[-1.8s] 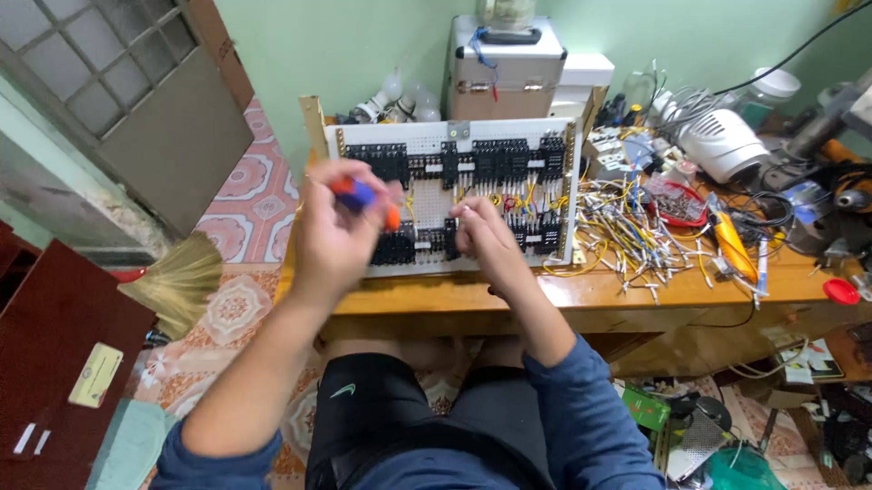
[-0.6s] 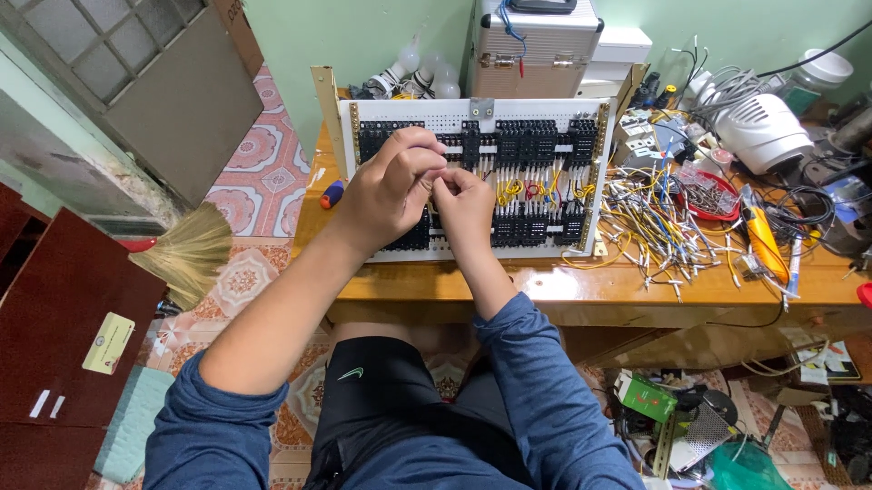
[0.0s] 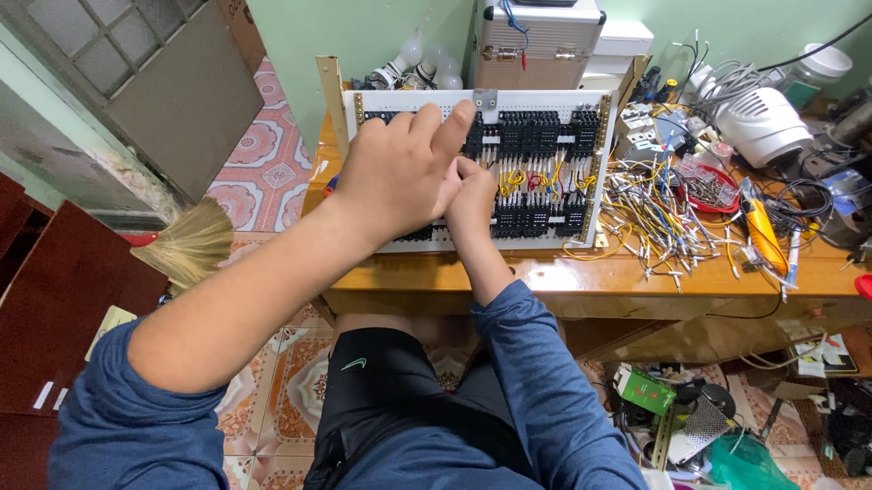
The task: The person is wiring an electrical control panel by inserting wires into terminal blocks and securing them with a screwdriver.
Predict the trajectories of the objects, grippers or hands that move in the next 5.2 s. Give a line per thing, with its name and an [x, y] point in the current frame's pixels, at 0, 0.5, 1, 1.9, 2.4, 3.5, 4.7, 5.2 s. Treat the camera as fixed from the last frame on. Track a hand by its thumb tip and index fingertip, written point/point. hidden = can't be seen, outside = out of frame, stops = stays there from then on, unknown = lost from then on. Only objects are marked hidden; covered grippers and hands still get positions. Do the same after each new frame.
left hand: [454, 158]/[470, 106] [479, 160]/[471, 100] [472, 150]/[482, 95] [456, 147]/[486, 113] [475, 163]/[486, 91] [458, 168]/[488, 118] [449, 153]/[481, 122] [445, 151]/[483, 130]
right hand: [449, 169]/[444, 174] [459, 164]/[466, 192] [466, 145]/[461, 192] [451, 167]/[456, 183] [459, 162]/[455, 174] [458, 159]/[447, 156] [448, 178]/[454, 187] [444, 174]/[446, 184]

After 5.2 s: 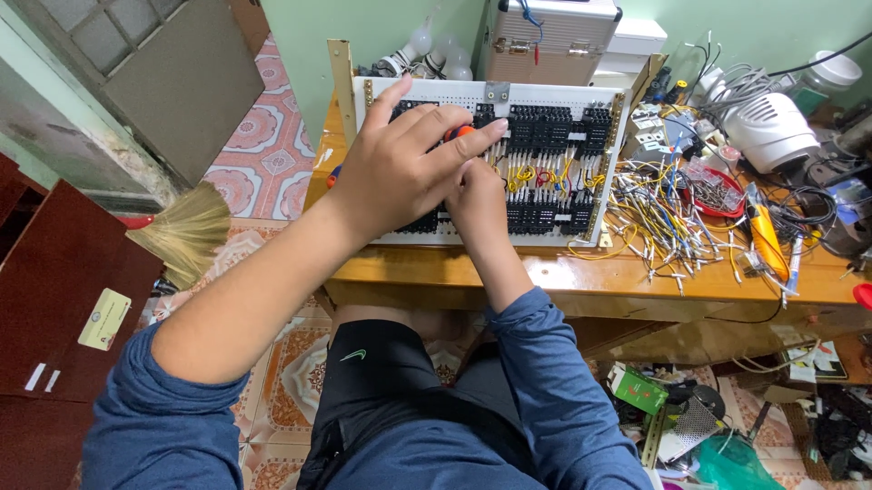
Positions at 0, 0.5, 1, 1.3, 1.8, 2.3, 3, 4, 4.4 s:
left hand: [457, 146]/[498, 125] [464, 158]/[488, 106] [491, 157]/[494, 81] [494, 155]/[492, 91] [485, 135]/[497, 80] [481, 141]/[481, 85] [479, 136]/[477, 81] [455, 155]/[492, 119] [462, 165]/[495, 137]
right hand: [452, 169]/[453, 179] [448, 169]/[450, 165] [465, 179]/[462, 182] [464, 175]/[475, 195] [461, 163]/[460, 189] [464, 154]/[462, 191] [458, 154]/[454, 184] [452, 156]/[448, 173] [456, 161]/[458, 185]

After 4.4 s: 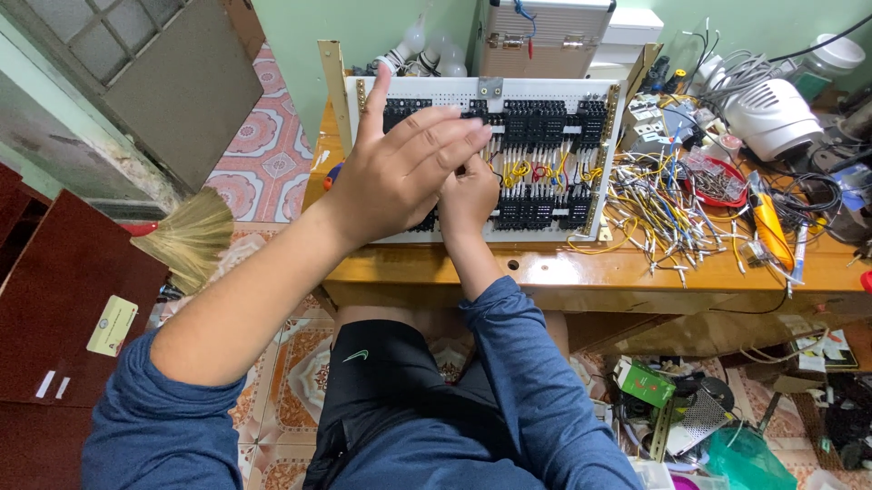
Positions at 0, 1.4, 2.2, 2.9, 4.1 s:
left hand: [452, 162]/[483, 134] [485, 162]/[497, 128] [474, 155]/[490, 128] [446, 147]/[491, 117] [444, 156]/[488, 123]

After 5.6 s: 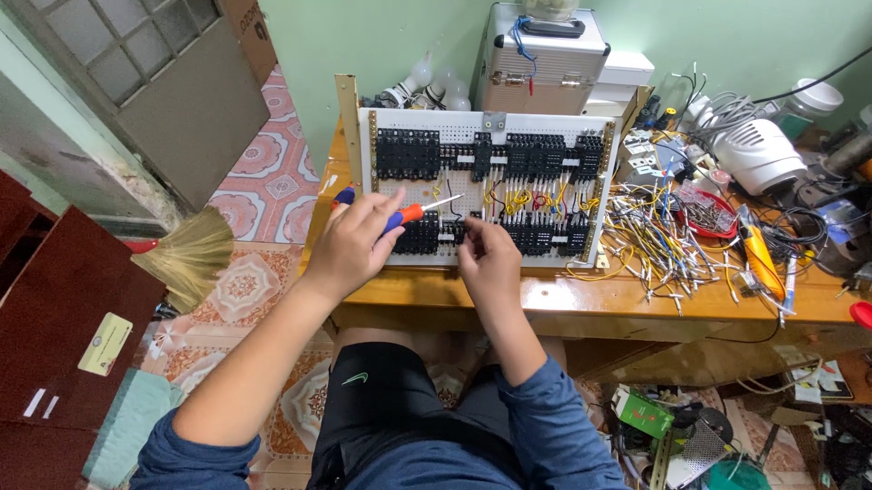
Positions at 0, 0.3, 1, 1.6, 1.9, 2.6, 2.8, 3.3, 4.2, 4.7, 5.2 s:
orange and blue screwdriver: [409, 214] [400, 202] [390, 195] [389, 194] [396, 196] [400, 186] [408, 184] [419, 192] [423, 195] [426, 198] [436, 195]
black wire with white ends: [454, 203] [446, 192] [446, 192] [444, 184] [445, 195] [446, 186] [451, 184] [451, 190] [450, 186] [455, 188] [465, 188]
left hand: [400, 227]/[407, 196] [373, 209]/[398, 193] [392, 199]/[397, 182] [395, 198]/[395, 181] [398, 198]/[400, 185] [402, 190]/[406, 175] [411, 190]/[414, 170] [420, 199]/[423, 180] [440, 198]/[435, 190] [440, 195]/[439, 191] [454, 196]/[454, 189]
right hand: [469, 246]/[466, 224] [473, 246]/[459, 239] [445, 143]/[442, 146] [462, 158]/[454, 167] [467, 182]/[448, 187] [453, 187]/[451, 182] [452, 200]/[451, 199] [454, 216]/[450, 212] [458, 169]/[457, 169] [465, 177]/[463, 176] [464, 174]/[464, 178]

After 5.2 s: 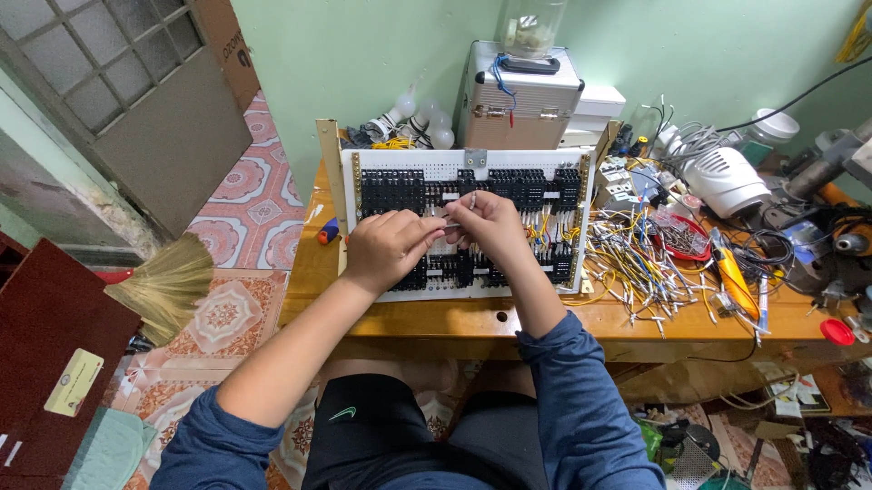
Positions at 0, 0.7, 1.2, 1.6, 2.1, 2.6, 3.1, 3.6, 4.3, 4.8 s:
orange and blue screwdriver: [422, 230] [393, 227] [423, 224] [401, 231] [420, 231] [416, 223] [425, 225] [418, 232] [347, 340] [395, 435]
black wire with white ends: [451, 223] [449, 234] [444, 218] [441, 231] [443, 227] [435, 216] [443, 218] [432, 226] [436, 233] [428, 251]
left hand: [440, 230]/[440, 224] [440, 236]/[427, 235] [438, 224]/[438, 217] [434, 231]/[435, 226] [430, 232]/[432, 226] [429, 220]/[428, 216] [412, 233]/[430, 221] [411, 240]/[420, 234] [369, 330]/[369, 315] [402, 436]/[407, 422]
right hand: [449, 208]/[449, 211] [447, 221]/[454, 220] [449, 209]/[450, 207] [446, 244]/[445, 241] [449, 219]/[443, 216] [434, 227]/[431, 224] [436, 241]/[455, 205] [425, 236]/[434, 218] [466, 248]/[470, 235] [433, 265]/[437, 245]

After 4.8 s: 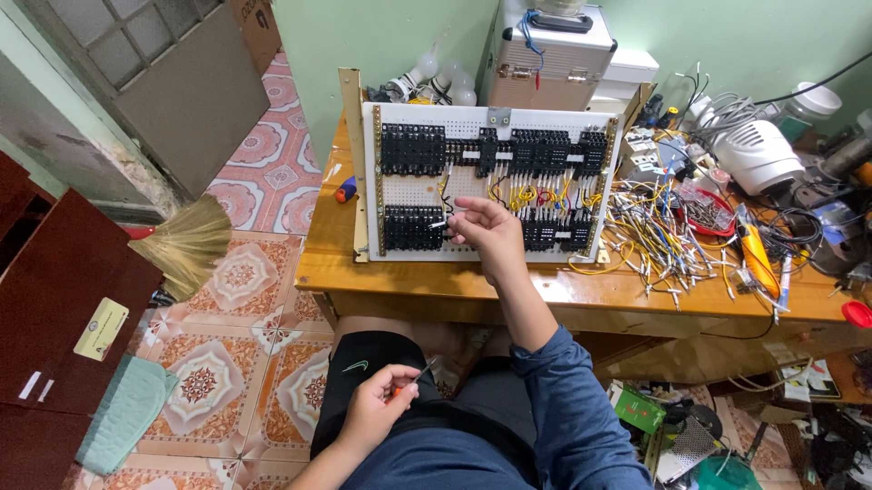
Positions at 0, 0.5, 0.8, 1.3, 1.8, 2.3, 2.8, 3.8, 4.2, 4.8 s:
orange and blue screwdriver: [406, 387] [401, 377] [395, 384] [414, 308] [438, 207] [431, 223] [432, 267] [436, 185] [433, 183] [443, 179]
black wire with white ends: [447, 208] [456, 207] [450, 206] [456, 210] [462, 202] [457, 196] [457, 202] [449, 189] [449, 180] [463, 174]
left hand: [413, 388]/[418, 375] [406, 377]/[409, 364] [404, 390]/[405, 363] [398, 238]/[419, 205] [456, 204]/[464, 197] [455, 217]/[462, 214] [460, 265]/[472, 257] [434, 191]/[442, 182] [455, 186]/[442, 186] [454, 181]/[455, 176]
right hand: [451, 222]/[456, 203] [460, 233]/[460, 214] [451, 263]/[446, 254] [461, 257]/[460, 251] [512, 171]/[497, 167] [453, 154]/[456, 140] [452, 156]/[455, 142] [458, 204]/[454, 202] [455, 174]/[458, 172] [480, 174]/[473, 165]

